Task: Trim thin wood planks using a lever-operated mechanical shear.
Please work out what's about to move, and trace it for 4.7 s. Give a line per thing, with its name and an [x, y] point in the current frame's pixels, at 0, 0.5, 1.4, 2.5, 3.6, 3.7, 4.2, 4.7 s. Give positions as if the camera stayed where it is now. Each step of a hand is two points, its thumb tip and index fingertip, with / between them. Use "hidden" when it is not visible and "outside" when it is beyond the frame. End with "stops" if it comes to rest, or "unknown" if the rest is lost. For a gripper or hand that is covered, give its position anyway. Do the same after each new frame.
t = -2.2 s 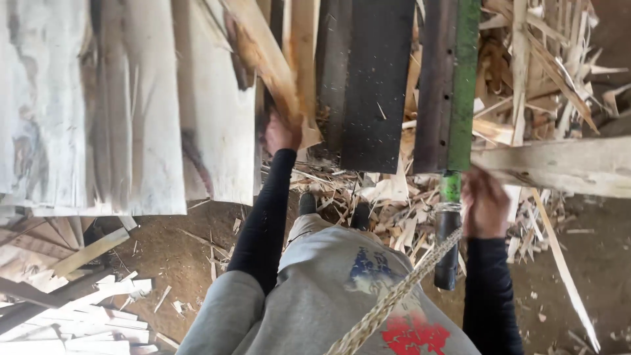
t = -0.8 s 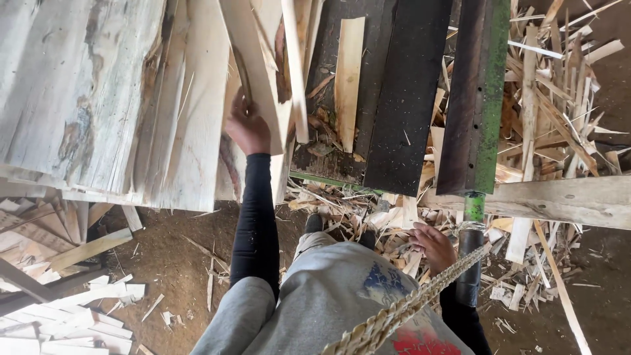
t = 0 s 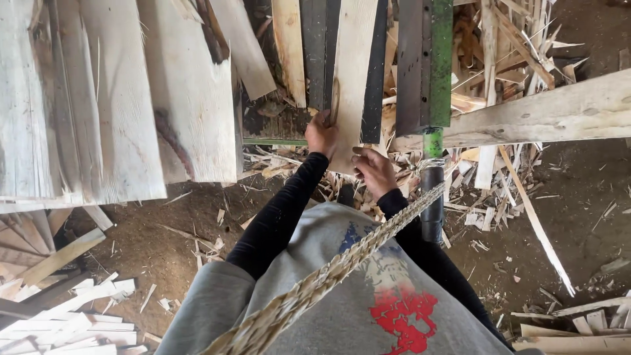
green shear lever with blade and black handle: [430, 89] [430, 89] [430, 89] [425, 75] [416, 84] [421, 80] [401, 86] [405, 85]
long yellowish wood plank: [353, 79] [338, 76] [312, 50] [373, 31] [373, 36] [372, 42] [376, 43] [364, 43]
left hand: [333, 125]/[330, 114] [311, 129]/[314, 105] [316, 134]/[316, 123] [362, 93]/[350, 57] [361, 83]/[356, 46] [359, 83]/[354, 46] [360, 77]/[355, 41] [361, 101]/[356, 91]
right hand: [355, 160]/[352, 151] [378, 166]/[385, 148] [340, 107]/[344, 106] [402, 192]/[434, 157] [404, 187]/[427, 156] [409, 185]/[430, 155] [382, 184]/[401, 166] [393, 188]/[408, 172]

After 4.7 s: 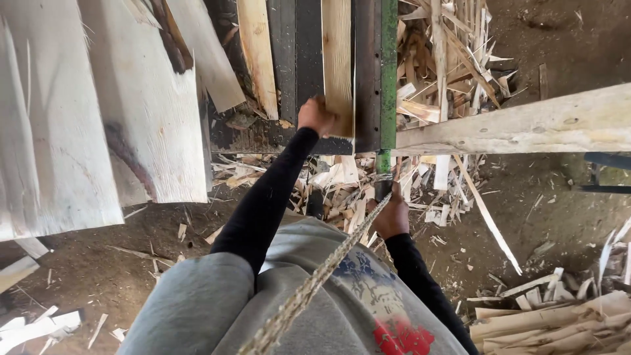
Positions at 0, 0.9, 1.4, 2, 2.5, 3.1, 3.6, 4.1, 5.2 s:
green shear lever with blade and black handle: [381, 104] [368, 110] [368, 110] [368, 110] [368, 110] [368, 110] [368, 110] [368, 110] [443, 128]
long yellowish wood plank: [337, 59] [304, 113] [228, 79] [168, 118] [75, 194] hidden hidden hidden hidden
narrow pale wood strip: [207, 47] [207, 47] [207, 47] [207, 47] [207, 47] [207, 47] [207, 47] [209, 34] [359, 72]
left hand: [336, 116]/[331, 106] [288, 179]/[300, 170] [250, 142]/[253, 143] [226, 180]/[232, 187] [137, 236]/[146, 227] [4, 262]/[12, 249] [140, 209]/[147, 194] [190, 202]/[194, 187] [345, 139]/[339, 117]
right hand: [371, 201]/[384, 185] [315, 172]/[316, 169] [341, 195]/[341, 197] [281, 214]/[277, 207] [238, 237]/[229, 220] [235, 142]/[242, 121] [251, 117]/[263, 89] [266, 112]/[272, 107] [424, 232]/[425, 203]

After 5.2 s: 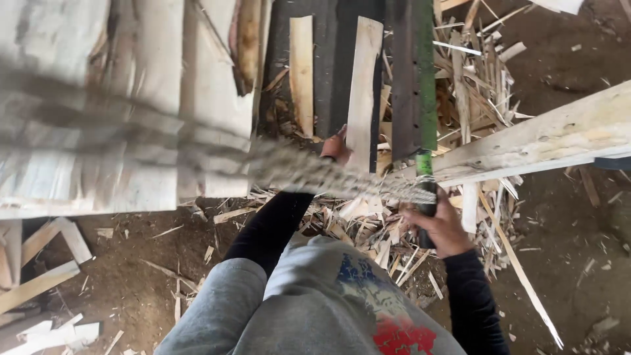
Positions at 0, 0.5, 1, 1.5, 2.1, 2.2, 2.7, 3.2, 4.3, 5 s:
green shear lever with blade and black handle: [417, 104] [413, 107] [404, 123] [401, 127] [392, 101] [395, 94] [399, 102] [399, 102] [399, 102] [414, 125]
narrow pale wood strip: [364, 94] [377, 85] [374, 103] [355, 112] [303, 116] [273, 124] hidden hidden hidden hidden
short yellowish wood strip: [302, 75] [302, 75] [302, 75] [302, 75] [302, 75] [302, 75] [302, 75] [282, 52] [353, 137] [340, 117]
left hand: [351, 151]/[347, 133] [360, 128]/[360, 99] [359, 127]/[358, 100] [341, 157]/[337, 135] [315, 193]/[308, 175] [300, 196]/[293, 178] outside [238, 208]/[241, 195] [348, 165]/[349, 160] [353, 142]/[328, 122]
right hand: [412, 209]/[414, 187] [406, 207]/[421, 176] [393, 209]/[405, 190] [389, 215]/[402, 198] [411, 199]/[410, 196] [428, 199]/[416, 193] [313, 201]/[309, 194] [283, 135]/[291, 118] [364, 213]/[363, 193] [404, 218]/[415, 196]

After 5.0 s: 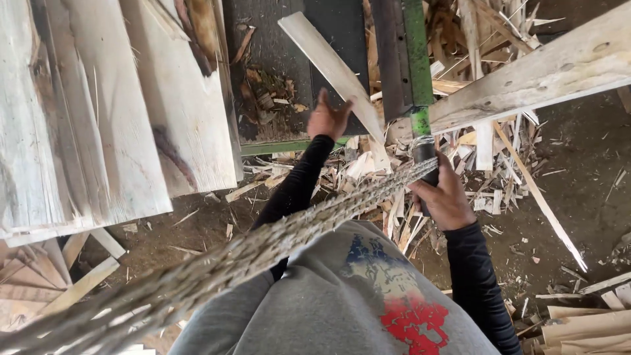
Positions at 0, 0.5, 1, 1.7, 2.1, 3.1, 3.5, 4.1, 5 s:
green shear lever with blade and black handle: [409, 74] [403, 50] [409, 48] [384, 103] [386, 97] [162, 72] stops
short yellowish wood strip: [330, 74] [337, 81] [327, 91] [322, 86] [309, 88] hidden hidden hidden hidden
wide gray wood sheet with ragged bark edge: [25, 118] [25, 118] [25, 118] [25, 118] [25, 118] [25, 118] [25, 118] [16, 133] outside
left hand: [348, 101]/[316, 83] [316, 48]/[277, 22] [282, 85]/[270, 92] [286, 82]/[274, 90] [273, 90]/[264, 99] outside [71, 211]/[30, 221] [37, 225]/[47, 219] [27, 210]/[45, 211]
right hand: [409, 182]/[420, 155] [406, 169]/[422, 149] [408, 174]/[424, 150] [398, 184]/[410, 167] [399, 184]/[412, 168] [272, 176]/[273, 173] [259, 167]/[258, 165] [253, 176]/[257, 170] [243, 172]/[257, 157]

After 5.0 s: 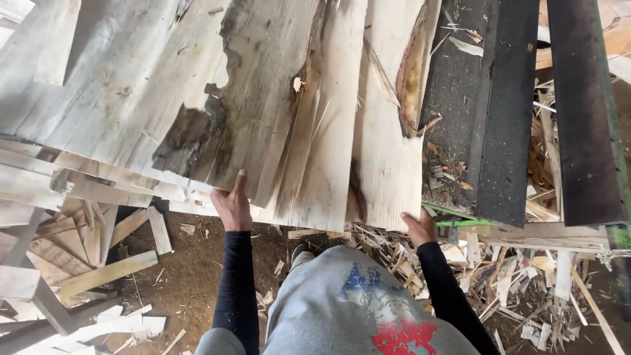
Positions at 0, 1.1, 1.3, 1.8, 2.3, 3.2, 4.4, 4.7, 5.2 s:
green shear lever with blade and black handle: [592, 148] [592, 148] [592, 148] [592, 148] [592, 148] [592, 148] outside outside outside
wide gray wood sheet with ragged bark edge: [256, 89] [362, 96] [362, 98] [418, 116] [412, 122] [431, 169] [472, 128] [475, 134] [467, 160]
left hand: [240, 172]/[244, 178] [281, 200]/[280, 166] [272, 196]/[277, 164] [281, 196]/[274, 167] [291, 213]/[270, 192] [436, 204]/[431, 200] [450, 222]/[433, 209] [443, 234]/[445, 219] [439, 252]/[432, 234]
right hand: [403, 213]/[414, 205] [353, 202]/[348, 198] [360, 202]/[355, 199] [427, 226]/[429, 233] [414, 234]/[419, 226] [421, 282]/[416, 280] [605, 276]/[572, 256] [576, 270]/[575, 255] [598, 269]/[598, 258]

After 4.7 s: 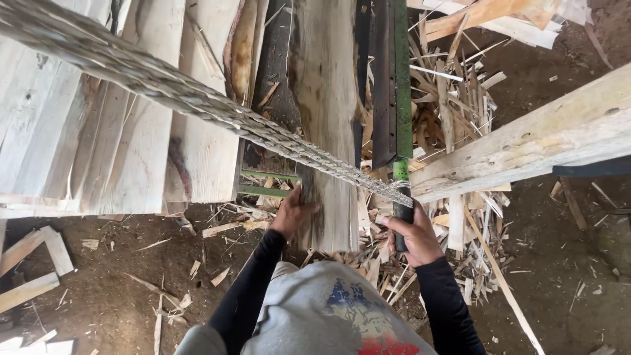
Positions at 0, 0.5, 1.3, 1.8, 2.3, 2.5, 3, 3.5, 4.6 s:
green shear lever with blade and black handle: [396, 113] [393, 104] [395, 100] [393, 106] [385, 137] [390, 130] [395, 118] [397, 124] [398, 123]
wide gray wood sheet with ragged bark edge: [327, 108] [332, 135] [341, 160] [343, 102] [351, 113] [343, 107] [337, 103] [326, 112] [335, 119]
left hand: [312, 211]/[314, 196] [316, 229]/[312, 213] [330, 212]/[318, 193] [331, 181]/[324, 163] [340, 165]/[329, 146] [332, 164]/[322, 145] [324, 183]/[316, 165] [303, 203]/[292, 178] [303, 198]/[301, 194]
right hand: [387, 218]/[394, 204] [392, 212]/[398, 202] [394, 207]/[400, 195] [387, 208]/[393, 193] [371, 227]/[386, 213] [381, 224]/[388, 210] [392, 217]/[399, 201] [388, 218]/[399, 203] [387, 219]/[400, 204]

